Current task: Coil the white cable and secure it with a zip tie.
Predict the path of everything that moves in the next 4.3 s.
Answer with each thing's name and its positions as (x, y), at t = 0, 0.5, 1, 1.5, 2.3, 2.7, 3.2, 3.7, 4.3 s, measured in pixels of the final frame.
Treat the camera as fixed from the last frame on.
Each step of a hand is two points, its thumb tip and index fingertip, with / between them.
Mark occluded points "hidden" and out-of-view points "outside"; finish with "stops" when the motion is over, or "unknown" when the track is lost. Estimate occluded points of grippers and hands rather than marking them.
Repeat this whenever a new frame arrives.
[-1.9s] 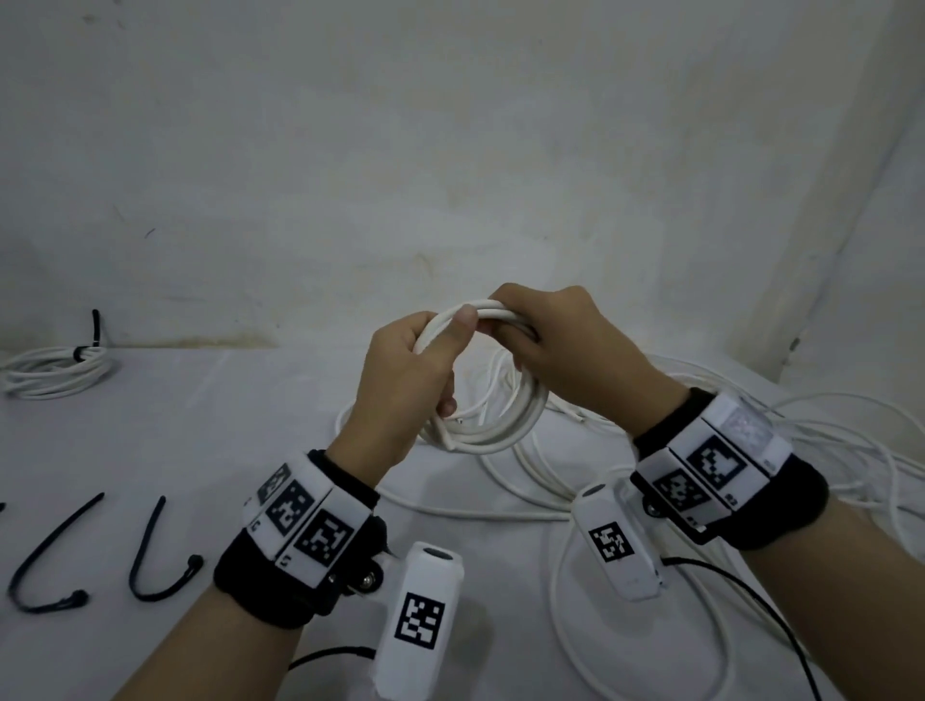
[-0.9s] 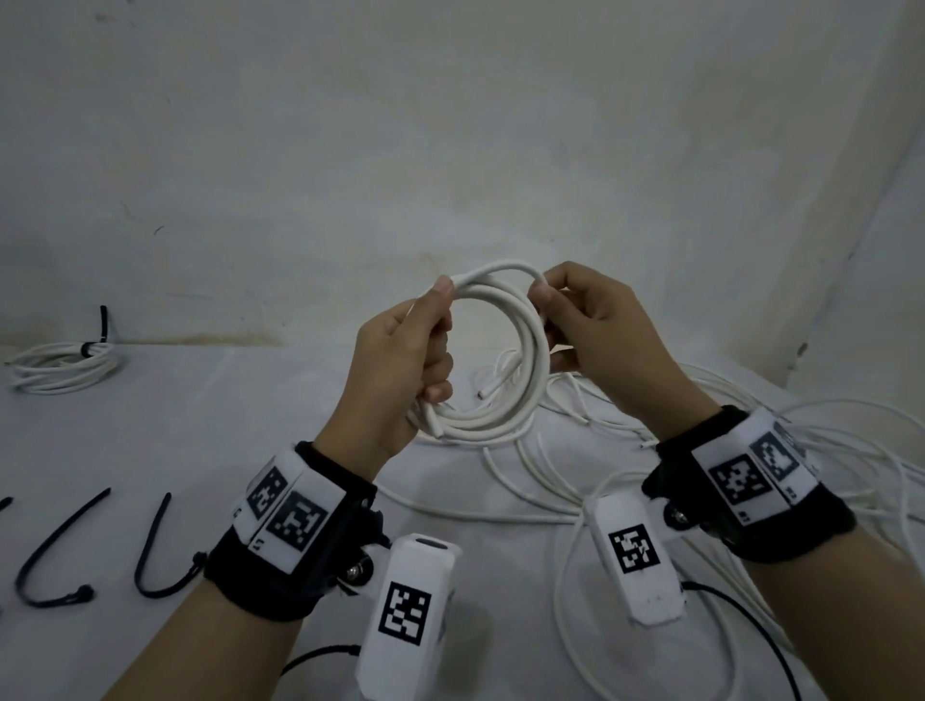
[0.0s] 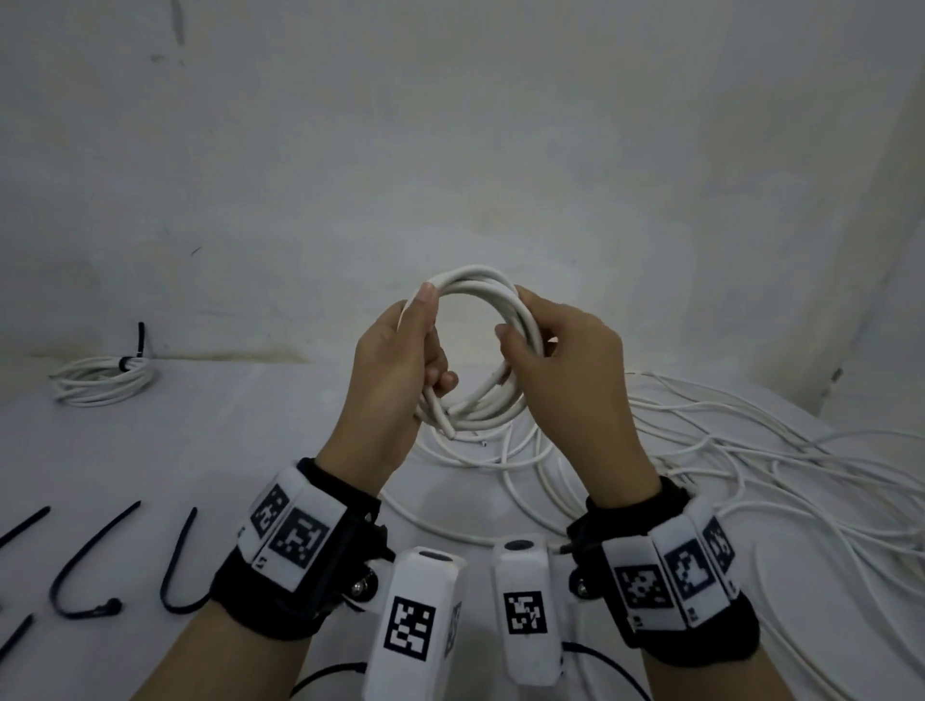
white cable: (474, 350) (471, 345) (454, 353) (449, 466) (432, 481) (445, 474) (479, 458) (455, 475) (452, 473)
black zip tie: (175, 564) (175, 564) (175, 564) (175, 564) (191, 596) (217, 510) (422, 523) (461, 495) (460, 452)
left hand: (426, 283)/(427, 332) (415, 281)/(423, 332) (417, 280)/(434, 326) (418, 399)/(428, 448) (195, 556)/(148, 560) (228, 504)/(227, 511) (442, 499)/(443, 518) (453, 479)/(459, 500) (447, 451)/(453, 459)
right hand: (503, 322)/(483, 302) (492, 301)/(496, 257) (497, 289)/(483, 303) (487, 390)/(482, 448) (470, 407)/(464, 463) (483, 404)/(478, 460) (515, 395)/(506, 447) (472, 408)/(463, 449) (485, 401)/(462, 428)

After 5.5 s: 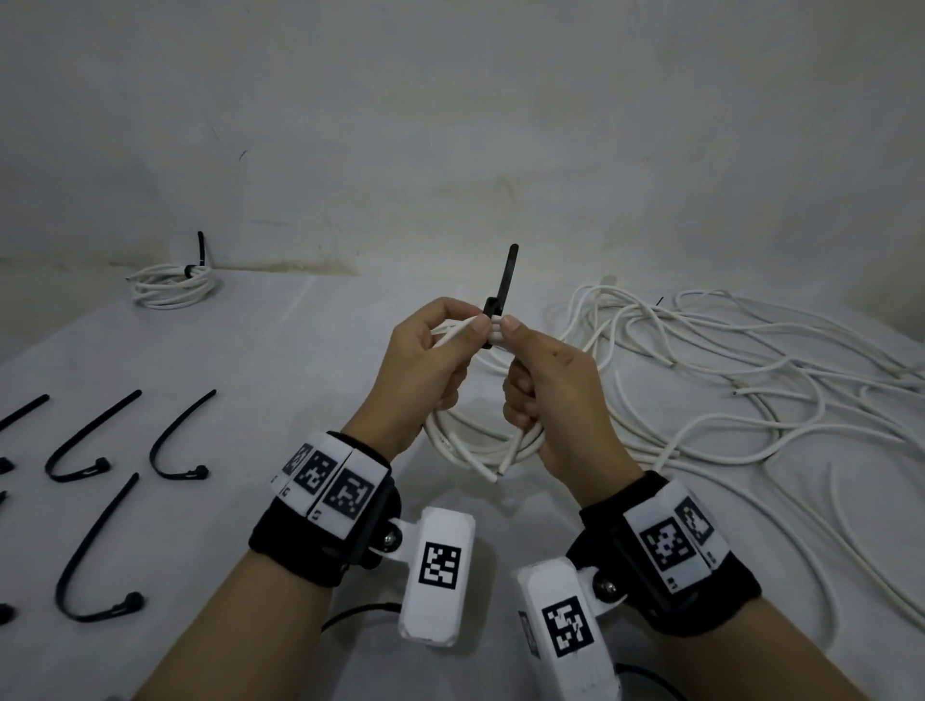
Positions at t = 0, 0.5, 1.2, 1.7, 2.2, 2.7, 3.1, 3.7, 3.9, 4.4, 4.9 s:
white cable: (484, 400) (502, 419) (496, 421) (501, 423) (497, 428) (501, 437) (494, 435) (490, 439) (477, 438) (490, 446) (487, 441)
black zip tie: (502, 292) (538, 328) (498, 355) (501, 357) (500, 362) (515, 370) (509, 372) (538, 354) (523, 357) (540, 362) (535, 350)
left hand: (483, 318)/(484, 330) (495, 338)/(493, 350) (485, 337)/(483, 360) (489, 341)/(486, 362) (493, 349)/(488, 373) (505, 345)/(497, 375) (504, 349)/(496, 377) (517, 372)/(499, 386) (510, 364)/(500, 357) (522, 378)/(524, 373) (513, 372)/(511, 373)
right hand: (505, 320)/(478, 341) (551, 307)/(569, 296) (512, 337)/(513, 306) (512, 339)/(512, 317) (511, 341)/(511, 318) (510, 347)/(544, 319) (517, 344)/(529, 330) (574, 293)/(577, 304) (533, 317)/(546, 308) (560, 311)/(571, 322) (520, 331)/(524, 337)

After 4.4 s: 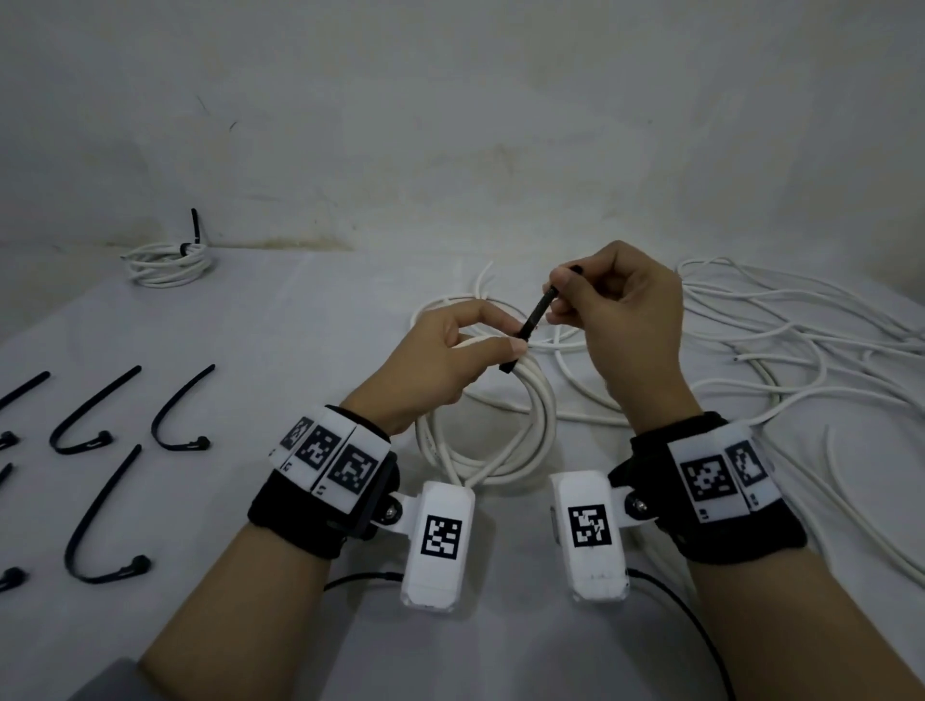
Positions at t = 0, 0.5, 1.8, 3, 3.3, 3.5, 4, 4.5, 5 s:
white cable: (487, 411) (482, 404) (374, 235) (257, 266) (254, 271) (256, 265) stops
black zip tie: (533, 319) (528, 307) (376, 150) (269, 247) (259, 244) (275, 234) (265, 234) (260, 231) (265, 221)
left hand: (518, 343)/(520, 337) (509, 336)/(507, 337) (337, 240)/(348, 230) (288, 285)/(226, 259) (284, 287)/(240, 286) (279, 292)/(212, 255) (277, 270)/(222, 271) (263, 268)/(242, 245) (352, 229)/(342, 224)
right hand: (556, 274)/(567, 284) (516, 296)/(519, 301) (477, 288)/(467, 296) (450, 343)/(449, 324) (452, 344)/(450, 325) (452, 345)/(450, 327) (452, 345)/(449, 326) (453, 344)/(450, 326) (474, 307)/(474, 298)

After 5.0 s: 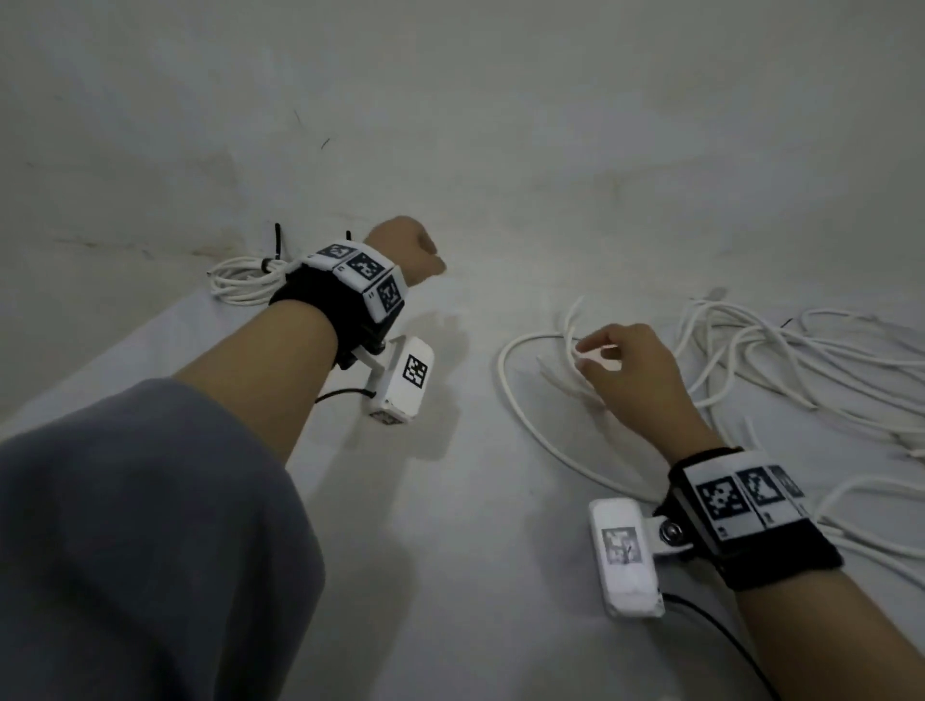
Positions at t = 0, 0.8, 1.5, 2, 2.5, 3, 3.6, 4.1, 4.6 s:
white cable: (571, 379) (621, 404) (769, 248) (814, 149) (629, 221) (664, 341) (626, 290) (544, 238) (517, 234)
left hand: (445, 262)/(432, 254) (597, 402)/(591, 381) (702, 246)/(703, 295) (681, 210)/(686, 298) (527, 164)/(567, 214) (653, 243)/(679, 317) (621, 239)/(612, 309) (503, 178)/(519, 222) (462, 173)/(497, 214)
right hand: (578, 361)/(578, 350) (676, 410)/(653, 406) (897, 293)/(891, 299) outside (787, 366)/(759, 342) (739, 350)/(727, 344) (779, 229)/(750, 232) (816, 239)/(830, 236) (718, 311)/(717, 311)

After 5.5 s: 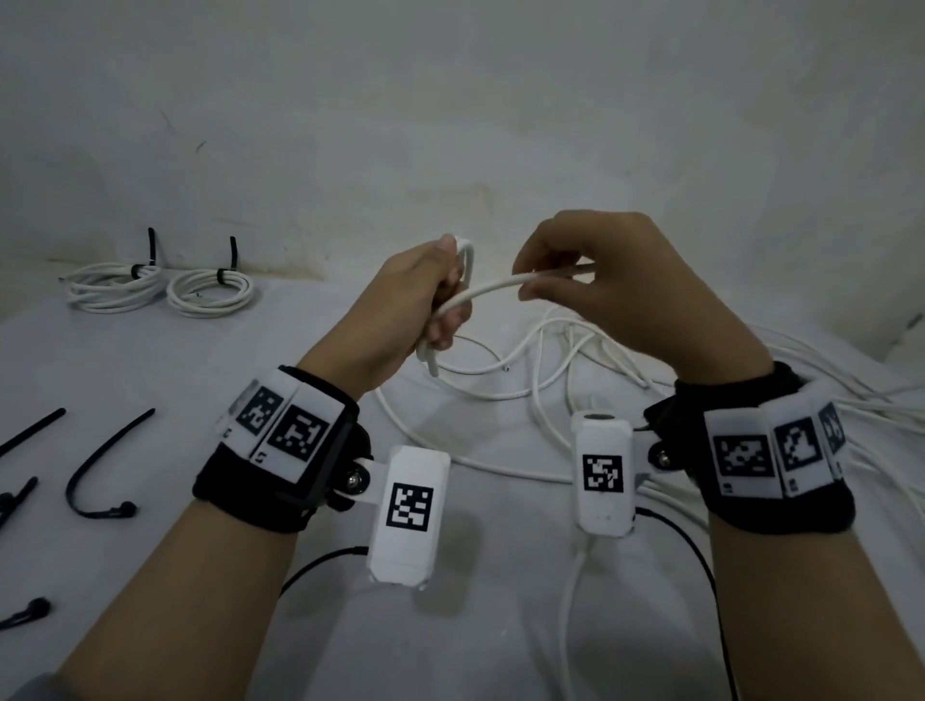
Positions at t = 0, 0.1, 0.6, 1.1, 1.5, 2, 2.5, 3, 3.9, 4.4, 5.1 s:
white cable: (455, 296) (452, 299) (445, 294) (413, 261) (373, 240) (379, 241) (452, 286) (481, 313) (502, 338) (482, 357) (476, 350)
left hand: (449, 236)/(450, 284) (445, 239)/(448, 284) (421, 214)/(433, 269) (365, 180)/(380, 231) (303, 170)/(319, 214) (304, 174)/(327, 212) (435, 205)/(461, 264) (477, 241)/(469, 290) (516, 278)/(493, 323) (506, 302)/(465, 338) (468, 259)/(447, 326)
right hand: (516, 289)/(519, 284) (551, 282)/(554, 278) (601, 266)/(592, 253) (563, 281)/(567, 270) (570, 321)/(540, 287) (603, 353)/(531, 319) (584, 348)/(537, 366) (537, 329)/(527, 321) (562, 320)/(599, 349) (586, 416)/(581, 388) (607, 235)/(598, 244)

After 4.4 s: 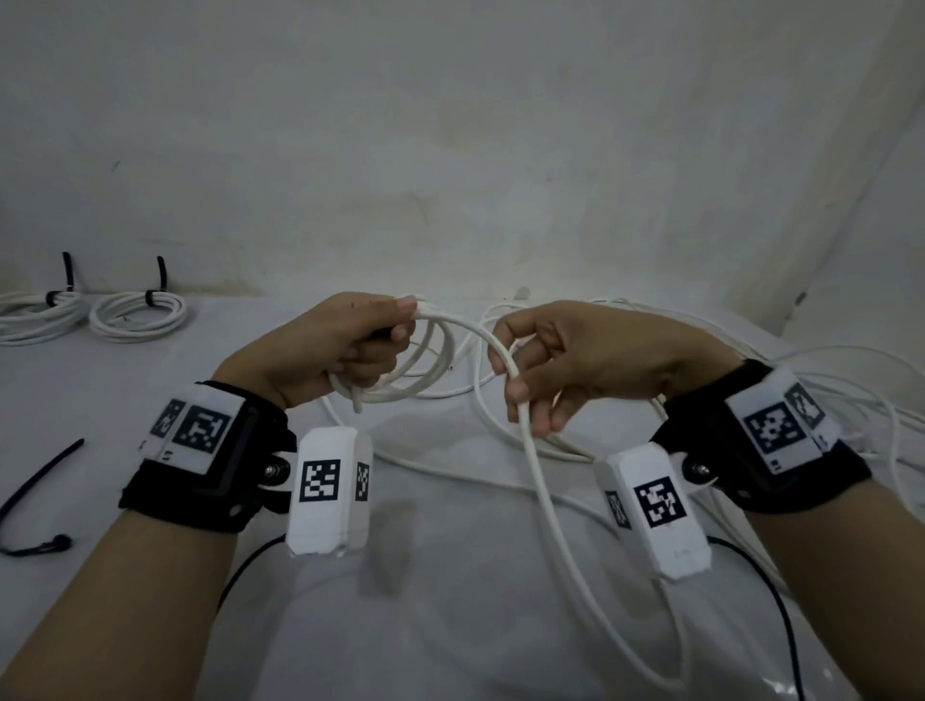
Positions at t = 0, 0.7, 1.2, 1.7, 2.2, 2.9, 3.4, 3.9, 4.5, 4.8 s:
white cable: (409, 354) (408, 350) (317, 259) (351, 266) (407, 279) (404, 288) (408, 285) (381, 274) (323, 255) (422, 305)
left hand: (425, 302)/(393, 338) (392, 266)/(376, 329) (250, 206)/(255, 251) (291, 215)/(288, 265) (341, 215)/(344, 286) (358, 232)/(350, 276) (354, 223)/(350, 276) (316, 216)/(323, 265) (252, 202)/(280, 240) (388, 229)/(430, 273)
right hand: (505, 399)/(501, 375) (517, 238)/(512, 246) (565, 259)/(553, 253) (503, 285)/(475, 233) (423, 272)/(436, 244) (445, 271)/(409, 254) (448, 211)/(412, 245) (478, 266)/(465, 264) (530, 344)/(490, 359) (438, 302)/(413, 326)

